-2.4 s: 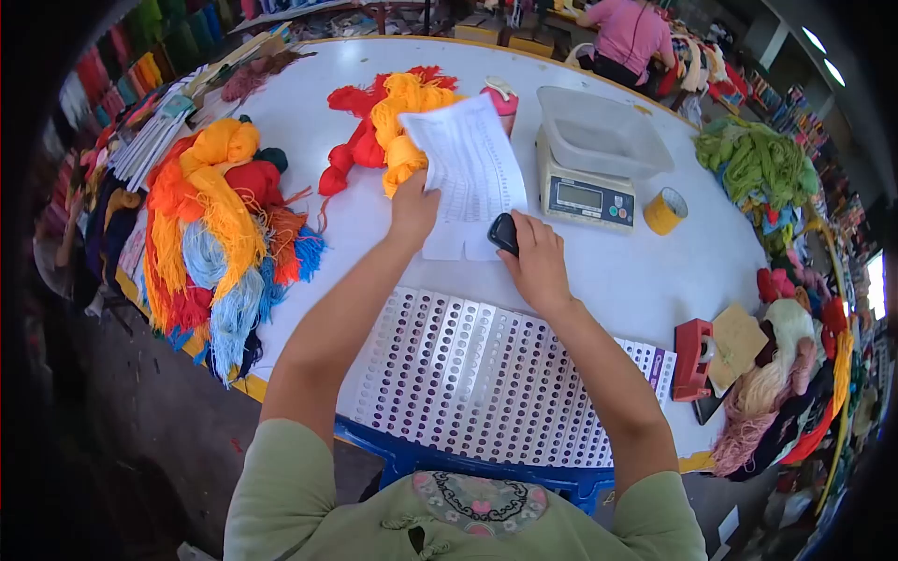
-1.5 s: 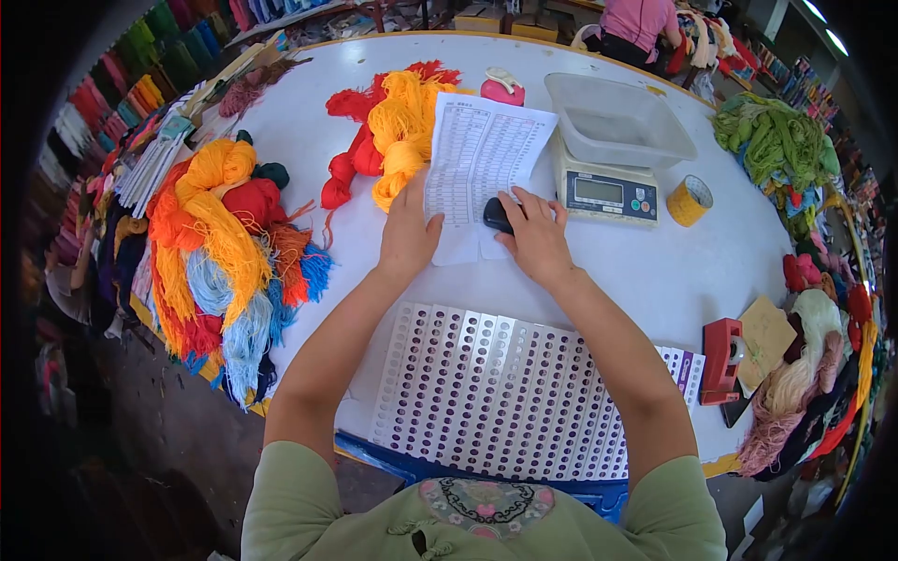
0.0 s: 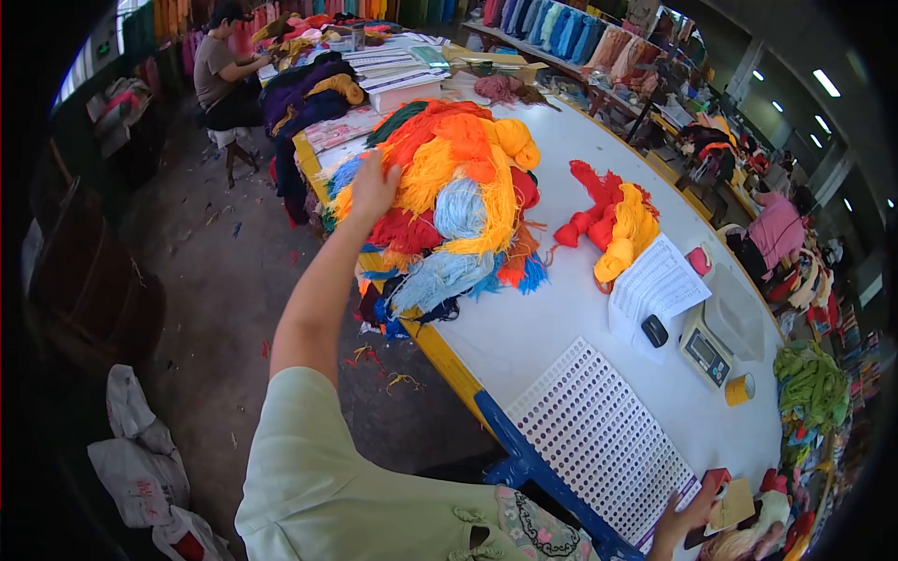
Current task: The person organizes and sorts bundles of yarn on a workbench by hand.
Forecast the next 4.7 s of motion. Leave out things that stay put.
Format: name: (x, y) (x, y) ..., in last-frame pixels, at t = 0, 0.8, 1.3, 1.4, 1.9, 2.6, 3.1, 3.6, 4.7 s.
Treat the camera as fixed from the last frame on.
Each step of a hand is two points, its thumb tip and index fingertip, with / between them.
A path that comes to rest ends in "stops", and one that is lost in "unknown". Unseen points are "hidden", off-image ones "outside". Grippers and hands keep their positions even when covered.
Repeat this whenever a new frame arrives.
dark green yarn skein: (394, 122) (394, 122) (403, 116) (403, 114) (332, 6) (611, 464) (672, 505) (673, 527) (660, 500)
left hand: (396, 169)/(383, 152) (383, 133)/(378, 137) (399, 136)/(391, 128) (388, 128)/(385, 123) outside (527, 418)/(542, 365) (606, 474)/(627, 451) (642, 518)/(658, 512) (617, 491)/(623, 474)
right hand: (678, 498)/(711, 479) (413, 340)/(433, 300) (415, 335)/(435, 301) (414, 335)/(436, 300) (423, 342)/(444, 305) (641, 427)/(625, 417) (630, 480)/(618, 462) (608, 487)/(619, 464) (620, 484)/(649, 458)

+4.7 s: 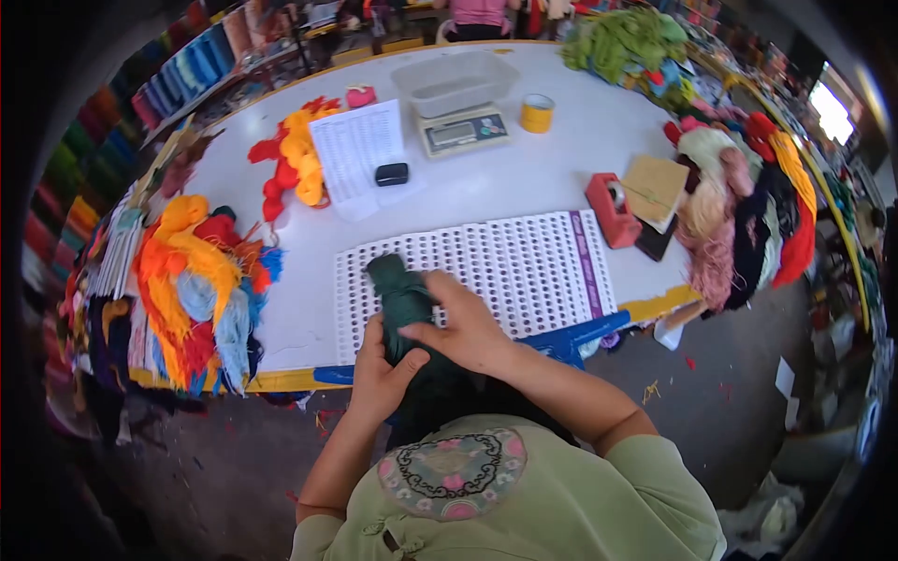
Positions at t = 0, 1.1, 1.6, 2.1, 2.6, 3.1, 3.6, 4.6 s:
dark green yarn skein: (408, 323) (249, 392) (252, 382) (269, 355) (278, 342) (275, 338) (266, 350) (260, 340)
red tape dispenser: (612, 209) (609, 140) (613, 115) (613, 115) (613, 115) (605, 103) (640, 116) (637, 139)
brown paper notebook: (654, 189) (661, 159) (665, 150) (650, 139) (642, 126) (642, 126) (662, 98) (647, 108)
left hand: (416, 339)/(409, 319) (190, 414)/(196, 367) (181, 390)/(188, 364) (206, 349)/(215, 327) (220, 345)/(231, 323) (230, 339)/(229, 322) (221, 353)/(222, 335) (239, 339)/(253, 343)
right hand: (411, 332)/(413, 284) (603, 160)/(623, 148) (624, 154)/(649, 140) (610, 148)/(639, 145) (617, 171)/(639, 150) (595, 133)/(603, 114) (642, 140)/(652, 127) (420, 199)/(412, 173)

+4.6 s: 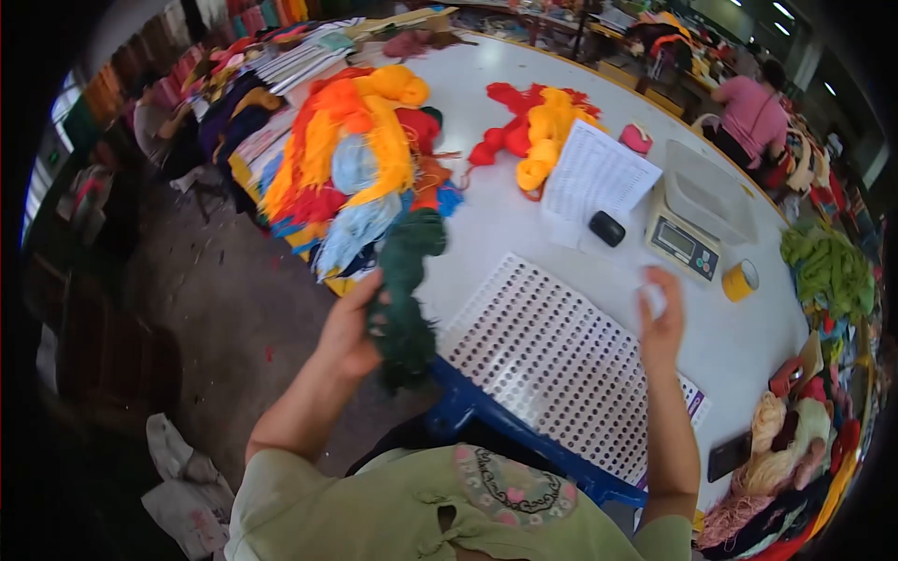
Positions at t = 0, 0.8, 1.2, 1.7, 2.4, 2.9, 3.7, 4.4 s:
dark green yarn skein: (403, 297) (346, 338) (407, 363) (444, 366) (414, 342) (361, 367) (413, 355) (356, 300)
left hand: (377, 268)/(389, 286) (332, 325)/(343, 296) (371, 358)/(371, 321) (420, 374)/(421, 355) (387, 332)/(375, 315) (358, 354)/(372, 308) (432, 313)/(476, 303) (331, 230)/(335, 219)
right hand: (634, 298)/(649, 272) (364, 343)/(361, 301) (439, 351)/(445, 331) (467, 368)/(476, 354) (446, 326)/(448, 303) (373, 369)/(372, 336) (453, 342)/(458, 336) (688, 351)/(685, 352)

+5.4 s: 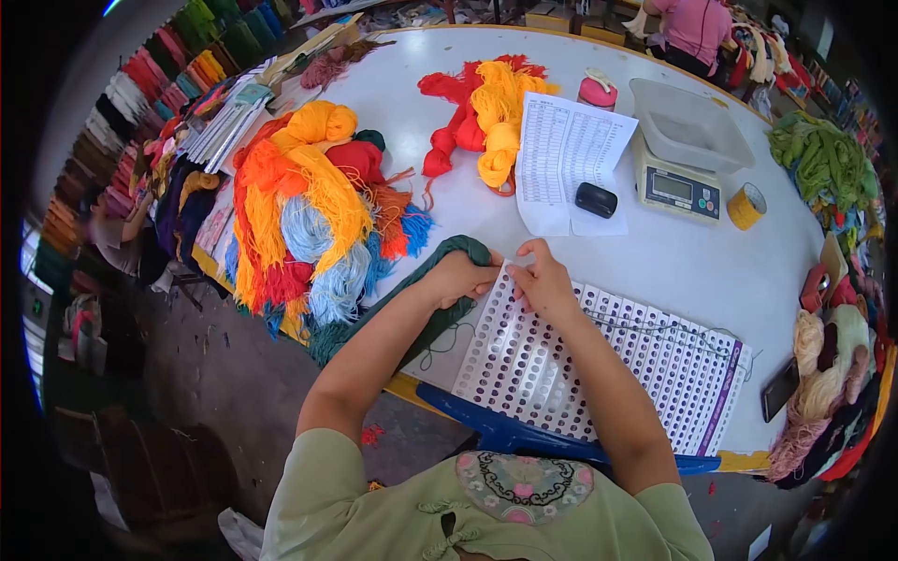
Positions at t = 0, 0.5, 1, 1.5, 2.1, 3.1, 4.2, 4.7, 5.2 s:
dark green yarn skein: (428, 288) (437, 313) (405, 311) (382, 293) (456, 363) (423, 304) (450, 306) (321, 291) (442, 339)
left hand: (501, 271)/(501, 274) (488, 262)/(500, 261) (452, 256)/(448, 265) (411, 213)/(435, 216) (489, 267)/(526, 265) (474, 242)/(482, 243) (526, 298)/(535, 294) (287, 168)/(289, 175) (424, 236)/(506, 229)
right hand: (515, 268)/(517, 267) (511, 273)/(512, 268) (514, 266)/(515, 272) (503, 269)/(503, 258) (523, 295)/(519, 293) (615, 278)/(608, 269) (529, 282)/(528, 269) (530, 271)/(530, 277) (504, 284)/(506, 269)

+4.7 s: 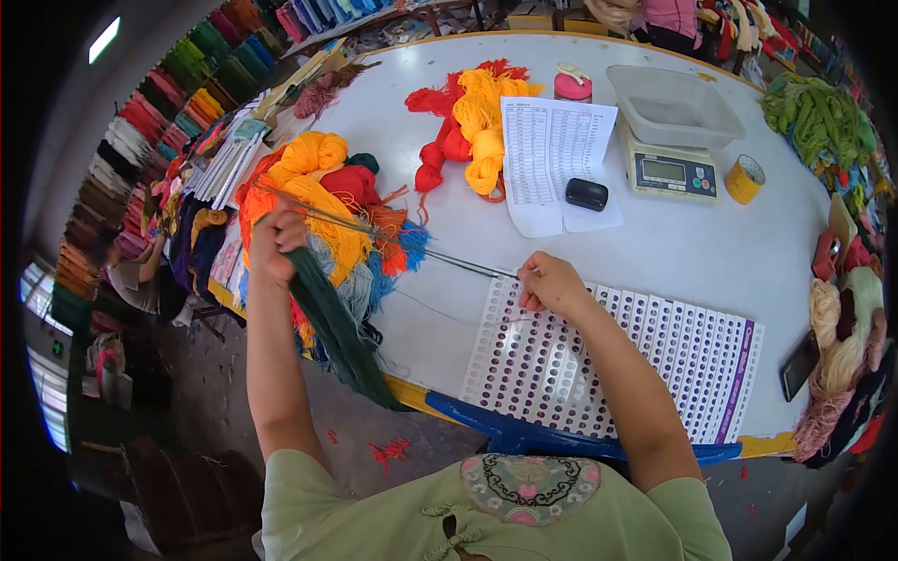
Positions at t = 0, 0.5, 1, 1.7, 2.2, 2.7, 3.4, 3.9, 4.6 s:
dark green yarn skein: (326, 311) (422, 346) (449, 373) (444, 295) (460, 317) (460, 323) (343, 321) (466, 380) (468, 384)
left hand: (282, 201)/(283, 207) (387, 253)/(475, 236) (457, 278)/(502, 275) (516, 272)/(517, 263) (525, 280)/(529, 278) (533, 300)/(542, 298) (358, 226)/(367, 232) (478, 291)/(539, 282) (495, 296)/(535, 291)
right hand: (523, 274)/(525, 279) (480, 289)/(482, 275) (567, 282)/(558, 270) (565, 283)/(563, 280) (539, 279)/(540, 276) (540, 286)/(539, 275) (537, 282)/(539, 278) (508, 322)/(508, 318) (521, 317)/(520, 315)

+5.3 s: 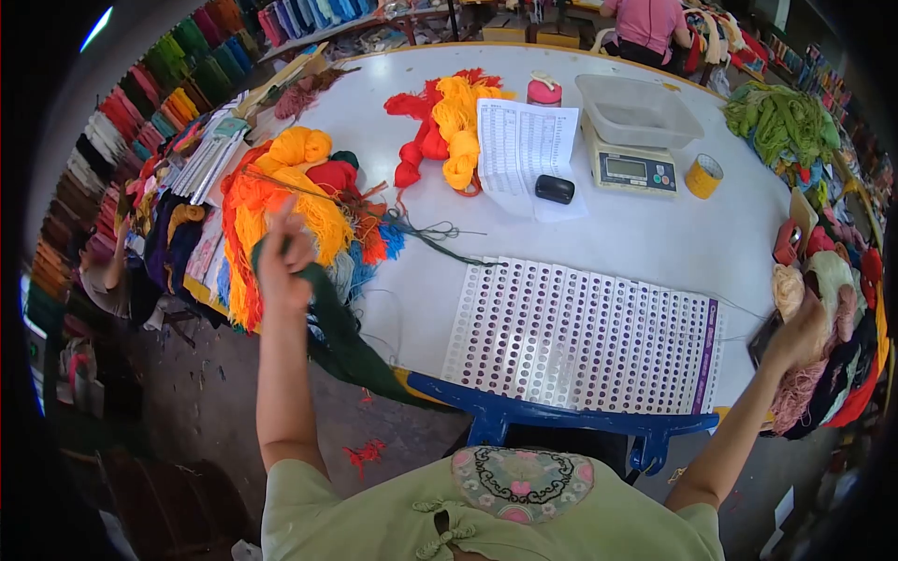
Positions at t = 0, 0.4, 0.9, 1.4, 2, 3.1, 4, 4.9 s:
dark green yarn skein: (331, 320) (441, 290) (453, 301) (455, 308) (350, 298) (471, 347) (432, 305) (468, 308)
left hand: (277, 220)/(293, 205) (511, 263)/(510, 255) (517, 267)/(516, 269) (517, 281)/(529, 274) (325, 188)/(324, 193) (487, 251)/(537, 253) (479, 235)/(487, 230) (514, 252)/(517, 255)
right hand: (808, 296)/(808, 291) (532, 266)/(534, 263) (529, 260)/(531, 259) (526, 265)/(524, 261) (529, 261)/(529, 266) (514, 280)/(512, 281) (649, 269)/(646, 258) (543, 271)/(541, 264)

